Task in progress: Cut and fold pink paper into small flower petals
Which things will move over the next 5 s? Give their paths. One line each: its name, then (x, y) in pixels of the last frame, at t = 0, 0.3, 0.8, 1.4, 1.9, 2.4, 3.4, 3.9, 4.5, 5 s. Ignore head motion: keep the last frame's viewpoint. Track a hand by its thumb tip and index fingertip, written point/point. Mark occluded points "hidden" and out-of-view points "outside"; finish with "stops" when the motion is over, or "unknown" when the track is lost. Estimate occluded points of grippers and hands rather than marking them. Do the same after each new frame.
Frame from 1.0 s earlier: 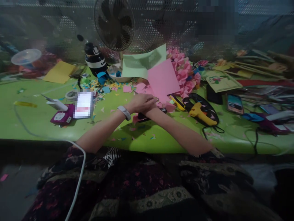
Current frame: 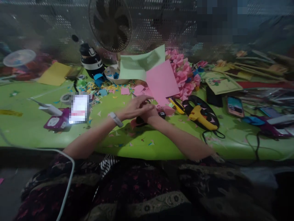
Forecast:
small folded pink paper flower: (134, 123) (134, 123) (134, 121) (135, 115) (132, 100) (131, 100) (131, 101) (134, 106) stops
left hand: (151, 106)/(153, 102) (131, 113)/(132, 113) (135, 124)/(139, 117) (131, 119)/(134, 115) (131, 100)/(130, 102) (130, 99)/(130, 103) (130, 100)/(130, 104) (134, 104)/(133, 108) stops
right hand: (138, 107)/(134, 105) (138, 103)/(135, 105) (138, 104)/(136, 106) (137, 105)/(135, 107) (136, 100)/(137, 104) (135, 102)/(137, 104) (134, 104)/(136, 107) (135, 110)/(133, 106) (134, 109)/(133, 102) (134, 107)/(132, 104)

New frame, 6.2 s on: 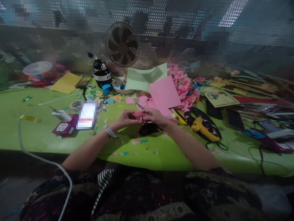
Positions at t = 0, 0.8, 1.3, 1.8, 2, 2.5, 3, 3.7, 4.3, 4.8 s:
left hand: (142, 123)/(140, 119) (140, 122)/(140, 120) (137, 115)/(138, 107) (136, 115)/(139, 110) (137, 117)/(141, 111) (136, 117)/(140, 112) (137, 117)/(140, 112) (140, 117)/(141, 110) (138, 113)/(139, 108) (136, 112)/(138, 109)
right hand: (141, 119)/(137, 115) (141, 120)/(138, 113) (141, 117)/(139, 106) (141, 113)/(141, 106) (141, 113)/(141, 106) (141, 114)/(141, 106) (142, 115)/(141, 107) (143, 114)/(139, 109) (144, 113)/(142, 108) (143, 114)/(142, 110)

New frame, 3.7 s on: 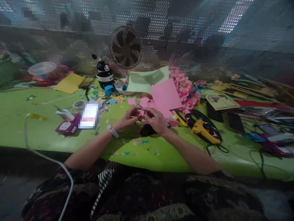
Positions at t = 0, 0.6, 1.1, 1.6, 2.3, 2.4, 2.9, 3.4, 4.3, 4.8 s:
left hand: (141, 118)/(143, 111) (140, 114)/(141, 109) (138, 113)/(140, 110) (140, 113)/(141, 108) (141, 113)/(141, 110) (142, 113)/(141, 110) (141, 113)/(139, 109) (142, 113)/(140, 114) (135, 109)/(136, 108) (135, 110)/(136, 109)
right hand: (145, 115)/(140, 110) (145, 114)/(143, 109) (145, 115)/(143, 111) (146, 114)/(145, 111) (146, 113)/(141, 111) (145, 114)/(140, 112) (143, 116)/(138, 112) (143, 114)/(142, 116) (148, 112)/(144, 108) (148, 111)/(145, 107)

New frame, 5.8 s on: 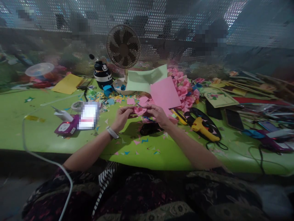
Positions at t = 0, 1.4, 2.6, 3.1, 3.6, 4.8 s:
left hand: (135, 110)/(136, 109) (133, 109)/(135, 108) (134, 110)/(135, 108) (134, 111)/(136, 108) (139, 112)/(141, 107) (139, 115)/(140, 109)

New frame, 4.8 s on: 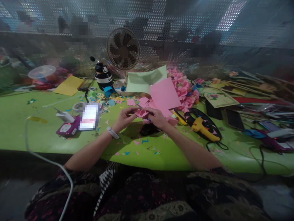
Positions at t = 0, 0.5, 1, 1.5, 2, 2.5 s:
left hand: (139, 115)/(140, 109) (138, 116)/(140, 112) (140, 117)/(143, 116) (138, 115)/(136, 119) (136, 113)/(137, 113) (137, 114)/(137, 117)
right hand: (145, 114)/(139, 112) (146, 115)/(140, 113) (144, 115)/(141, 116) (142, 116)/(143, 117) (141, 116)/(141, 117) (141, 116)/(140, 120)

